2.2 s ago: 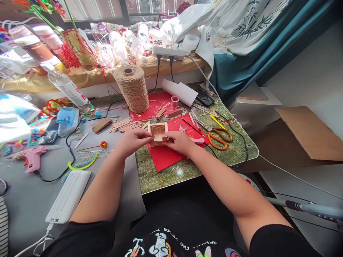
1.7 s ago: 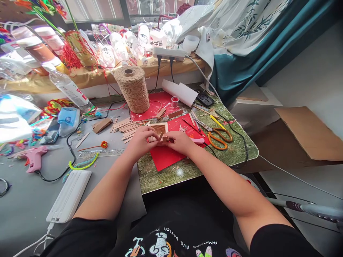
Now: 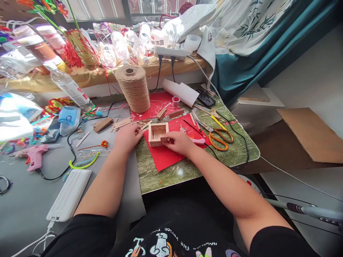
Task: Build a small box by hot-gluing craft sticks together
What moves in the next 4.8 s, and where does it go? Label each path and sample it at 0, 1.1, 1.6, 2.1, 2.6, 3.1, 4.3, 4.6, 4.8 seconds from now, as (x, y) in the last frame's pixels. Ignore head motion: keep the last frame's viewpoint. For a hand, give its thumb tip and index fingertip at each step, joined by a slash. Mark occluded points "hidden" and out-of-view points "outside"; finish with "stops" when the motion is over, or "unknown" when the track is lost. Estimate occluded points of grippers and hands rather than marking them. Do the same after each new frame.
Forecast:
left hand: (142, 132)/(141, 132) (141, 126)/(142, 127) (154, 135)/(155, 134) (156, 139)/(158, 137) (156, 140)/(157, 138) (159, 142)/(157, 141) (158, 143)/(162, 139) stops

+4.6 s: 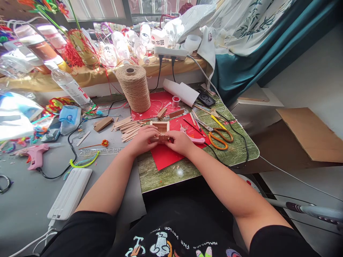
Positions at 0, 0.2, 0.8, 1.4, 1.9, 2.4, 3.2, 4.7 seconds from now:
left hand: (159, 142)/(162, 138) (157, 142)/(161, 138) (159, 142)/(162, 138) (159, 142)/(162, 138) (160, 140)/(161, 138) (160, 140)/(158, 139) (159, 139)/(158, 139) (156, 133)/(157, 133)

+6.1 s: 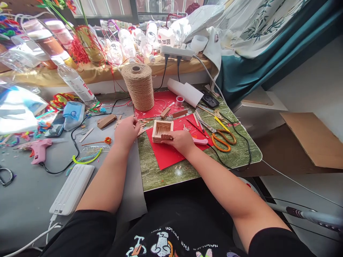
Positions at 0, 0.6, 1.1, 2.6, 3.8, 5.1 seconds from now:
left hand: (139, 124)/(139, 125) (158, 134)/(157, 132) (159, 135)/(159, 134) (158, 136)/(159, 135) (157, 137)/(160, 136) (157, 136)/(157, 135)

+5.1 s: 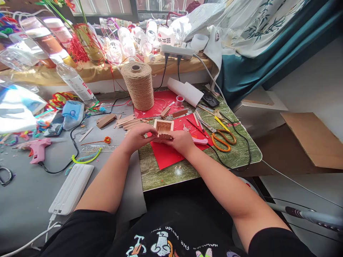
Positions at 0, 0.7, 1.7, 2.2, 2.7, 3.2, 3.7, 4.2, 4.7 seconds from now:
left hand: (157, 136)/(157, 135) (145, 130)/(145, 129) (147, 129)/(145, 127) (158, 135)/(155, 132) (158, 136)/(156, 135) (156, 135)/(157, 134) (153, 135)/(154, 134) (157, 137)/(158, 134) (159, 138)/(160, 135)

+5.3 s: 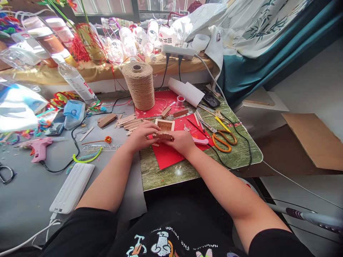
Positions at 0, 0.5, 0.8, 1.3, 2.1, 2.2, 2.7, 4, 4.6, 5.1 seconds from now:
small craft-stick box: (165, 130) (165, 130) (165, 130) (165, 130) (166, 122) (166, 123) (164, 127) stops
single wooden craft stick: hidden hidden hidden hidden hidden hidden hidden (152, 143) (152, 150) (155, 151)
left hand: (159, 138)/(159, 138) (158, 138)/(156, 139) (158, 138)/(155, 139) (158, 138)/(155, 139) (159, 141)/(167, 139) (158, 143)/(166, 141) (162, 136)/(166, 134) (150, 124)/(151, 125) (141, 127)/(133, 121) (136, 128)/(133, 123)
right hand: (162, 140)/(163, 135) (162, 140)/(163, 135) (163, 140)/(162, 134) (162, 140)/(163, 134) (175, 138)/(175, 141) (179, 138)/(175, 140) (163, 137)/(166, 134) (155, 138)/(153, 138) (160, 155)/(159, 153) (164, 158)/(160, 153)

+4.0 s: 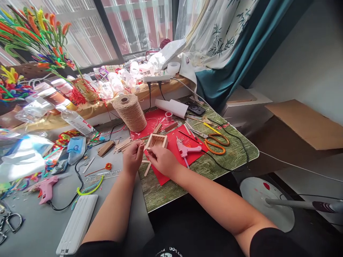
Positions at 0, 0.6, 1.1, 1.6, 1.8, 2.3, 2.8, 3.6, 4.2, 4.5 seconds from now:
bunch of loose craft sticks: (126, 145) (133, 148) (131, 147) (126, 144) (122, 143) (143, 154) (139, 151) (132, 147) (135, 149) (134, 151)
single wooden craft stick: (146, 162) (150, 169) (152, 169) (151, 166) (151, 164) (158, 154) hidden hidden hidden hidden
left hand: (141, 145)/(143, 145) (136, 149)/(129, 145) (133, 150)/(130, 146) (128, 147)/(127, 146) (132, 140)/(129, 143) (153, 151)/(150, 152) (165, 163)/(167, 160) (139, 145)/(136, 145) (135, 157)/(129, 150) (135, 162)/(133, 160)
right hand: (148, 157)/(147, 157) (157, 172)/(157, 171) (162, 174)/(158, 170) (164, 177)/(160, 171) (155, 170)/(153, 168) (159, 161)/(157, 149) (157, 168)/(148, 160) (163, 170)/(158, 159) (161, 179)/(161, 178) (163, 177)/(165, 181)

